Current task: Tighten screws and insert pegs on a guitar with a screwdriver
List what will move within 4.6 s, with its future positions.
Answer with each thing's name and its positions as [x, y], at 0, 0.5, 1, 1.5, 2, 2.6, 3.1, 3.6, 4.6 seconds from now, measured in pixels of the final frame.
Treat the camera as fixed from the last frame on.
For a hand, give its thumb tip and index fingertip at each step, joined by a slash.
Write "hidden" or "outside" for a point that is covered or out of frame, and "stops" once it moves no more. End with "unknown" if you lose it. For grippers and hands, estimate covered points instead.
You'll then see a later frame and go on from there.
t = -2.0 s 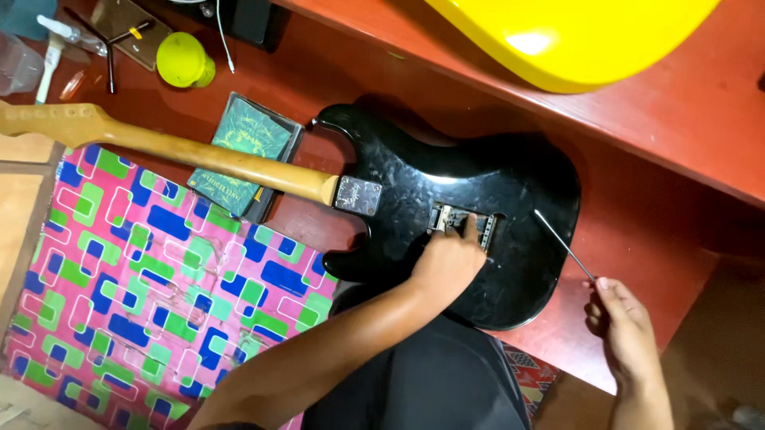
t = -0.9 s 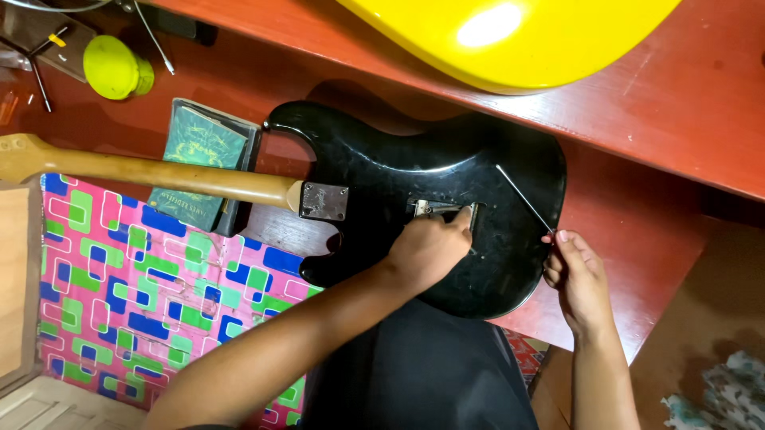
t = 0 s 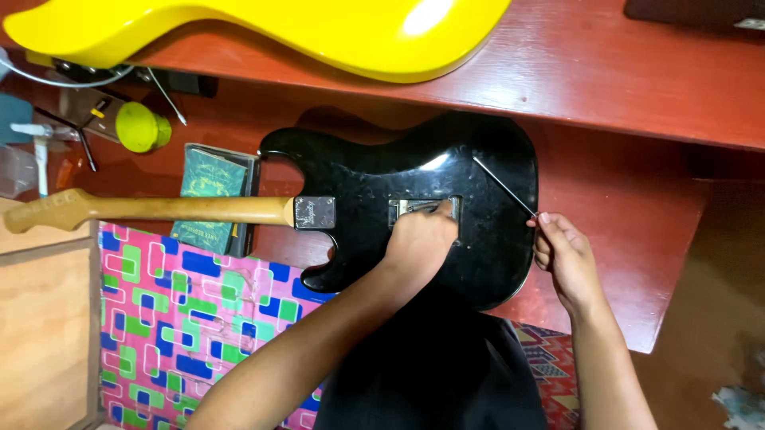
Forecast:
red-handled screwdriver: [520, 202] [526, 219] [525, 252] [308, 291] [300, 281] [252, 251] [159, 212] [140, 189] [128, 168]
left hand: [438, 225]/[441, 228] [413, 236]/[415, 227] [370, 249]/[374, 237] [269, 322]/[302, 314] [271, 302]/[297, 293] [220, 279]/[257, 275] [111, 235]/[131, 209] [25, 206]/[38, 199] outside
right hand: [543, 217]/[529, 221] [550, 238]/[536, 237] [517, 287]/[514, 271] [290, 326]/[289, 320] [278, 343]/[281, 325] [267, 311]/[269, 304] [179, 249]/[199, 239] [150, 198]/[159, 191] [67, 210]/[77, 200]

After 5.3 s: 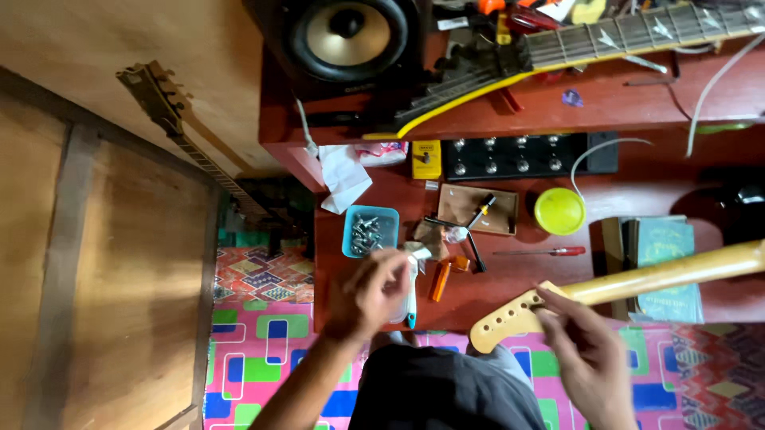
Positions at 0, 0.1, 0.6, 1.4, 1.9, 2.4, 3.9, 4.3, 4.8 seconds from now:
chrome tuning peg: [418, 254] [458, 289] [560, 298] [525, 288] [528, 284] hidden [535, 288] stops
left hand: [406, 266]/[406, 257] [444, 302]/[444, 290] [575, 306]/[574, 295] [539, 286]/[536, 278] [543, 289]/[528, 276] [338, 264]/[324, 252] [333, 254]/[336, 250] [332, 256]/[334, 253] [333, 255]/[331, 248]
right hand: [542, 319]/[538, 291] [500, 328]/[495, 274] [572, 315]/[572, 290] [539, 303]/[540, 289] [555, 303]/[551, 290] [383, 243]/[381, 238] [367, 233]/[374, 226] [385, 227]/[387, 233] [352, 249]/[361, 236]

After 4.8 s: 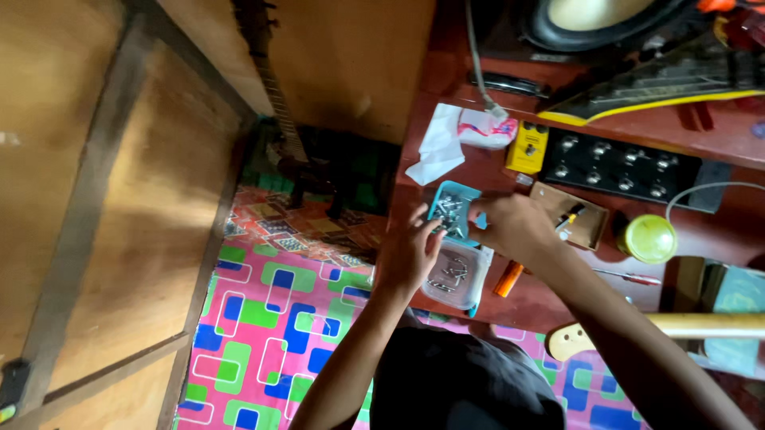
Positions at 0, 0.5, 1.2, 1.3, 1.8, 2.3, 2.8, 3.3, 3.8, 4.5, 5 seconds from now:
red-handled screwdriver: [622, 276] [622, 276] [622, 276] [622, 276] [622, 276] [622, 276] [622, 276] [625, 279] [650, 292] [759, 339] [748, 342]
left hand: [444, 230]/[441, 222] [641, 369]/[648, 370] [712, 372]/[702, 373] [698, 348]/[693, 333] [648, 329]/[656, 318] [635, 334]/[643, 318] [654, 327]/[656, 319] [654, 326]/[661, 317] [653, 326]/[660, 317] [660, 326]/[665, 317] [653, 329]/[663, 318]
right hand: [465, 229]/[475, 217] [652, 382]/[663, 376] [735, 379]/[733, 374] [699, 351]/[700, 348] [654, 333]/[659, 329] [658, 333]/[656, 330] [658, 331]/[659, 329] [664, 305]/[666, 289] [689, 308]/[686, 291] outside outside

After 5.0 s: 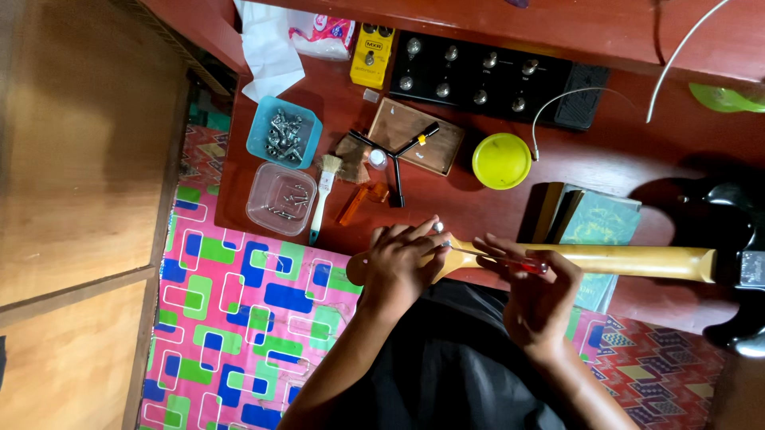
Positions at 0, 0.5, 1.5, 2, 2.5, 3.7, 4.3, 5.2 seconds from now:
red-handled screwdriver: [500, 259] [502, 258] [498, 254] [481, 260] [497, 260] [481, 254] [487, 257] [480, 256]
left hand: [445, 250]/[453, 237] [445, 247]/[453, 236] [444, 246]/[450, 235] [438, 247]/[448, 230] [508, 278]/[504, 254] [488, 272]/[484, 248] [484, 267]/[489, 251] [476, 266]/[485, 252]
right hand: [517, 273]/[533, 254] [517, 276]/[537, 253] [508, 255]/[527, 246] [477, 275]/[508, 263] [508, 265]/[504, 257] [509, 283]/[488, 256] [470, 261]/[515, 267] [472, 275]/[484, 242]

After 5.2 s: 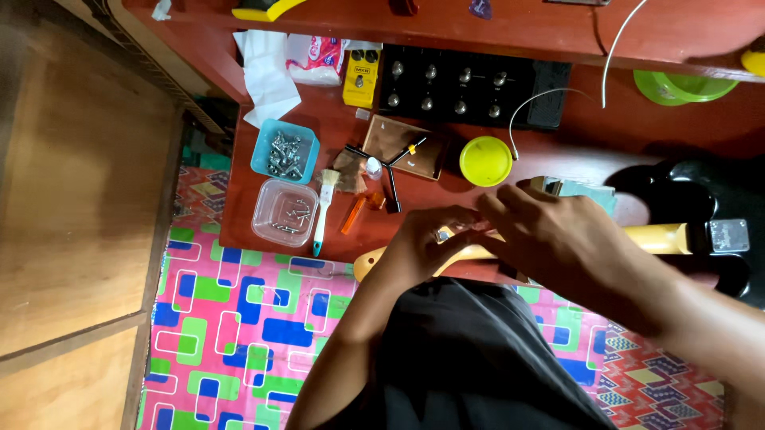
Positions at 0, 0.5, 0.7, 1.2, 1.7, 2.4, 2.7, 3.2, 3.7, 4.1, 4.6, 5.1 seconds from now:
black electric guitar with wooden neck: [728, 235] [728, 235] [728, 235] [728, 235] [728, 235] [728, 235] [728, 235] [728, 235] [733, 240] [730, 239] [683, 228] [686, 217]
red-handled screwdriver: [480, 227] [482, 233] [483, 238] [485, 237] [481, 233] [521, 212] [540, 202] [574, 184] [713, 304] [715, 260] [717, 224] [713, 216]
stack of books with green cover: [583, 197] [583, 197] [583, 197] [583, 197] [583, 197] [583, 197] [583, 197] [583, 197] [583, 197] [583, 197] [583, 197] [598, 230]
left hand: [478, 235]/[485, 223] [480, 249]/[487, 229] [480, 246]/[490, 235] [475, 244]/[484, 235] [463, 239]/[477, 228] [455, 233]/[468, 233] [453, 240]/[458, 239] [467, 265]/[466, 265] [459, 250]/[465, 243] [455, 247]/[460, 229] [623, 323]/[622, 283] [612, 275]/[593, 258]
right hand: [476, 240]/[483, 209] [491, 245]/[497, 232] [501, 252]/[496, 243] [491, 249]/[500, 238] [497, 235]/[513, 231] [494, 242]/[472, 225] [485, 227]/[503, 219] [576, 178]/[575, 164] outside/[757, 264] [623, 281]/[641, 265] [624, 256]/[634, 232] [653, 257]/[653, 223]

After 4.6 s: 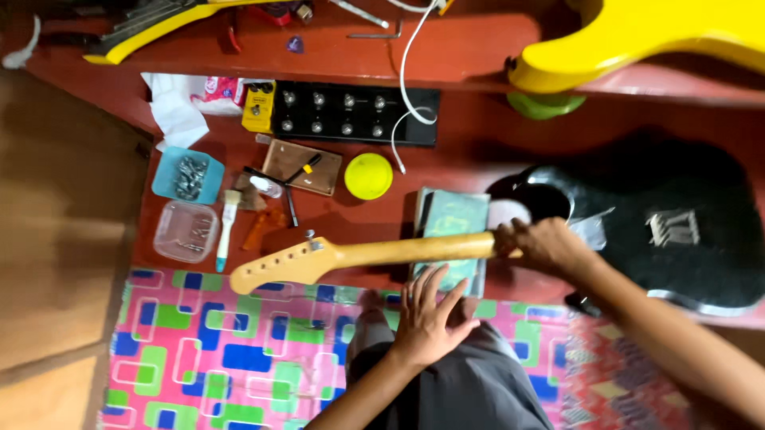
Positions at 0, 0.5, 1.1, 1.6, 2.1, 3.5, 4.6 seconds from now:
black electric guitar with wooden neck: [586, 233] [587, 222] [597, 226] [620, 234] [525, 249] stops
red-handled screwdriver: [571, 225] [567, 217] [590, 218] [596, 228] [356, 277] [237, 163] [344, 215]
stack of books with green cover: [452, 236] [447, 234] [424, 229] [413, 223] stops
left hand: [477, 320]/[466, 282] [481, 277]/[457, 261] [459, 272]/[436, 257] [418, 285]/[402, 264] [290, 308]/[309, 287] [144, 166]/[145, 156] [315, 211]/[318, 208]
right hand: [501, 259]/[507, 236] [521, 258]/[521, 227] [539, 257]/[540, 228] [534, 250]/[542, 210] [353, 252]/[342, 263] [187, 157]/[202, 168] [315, 225]/[321, 221]

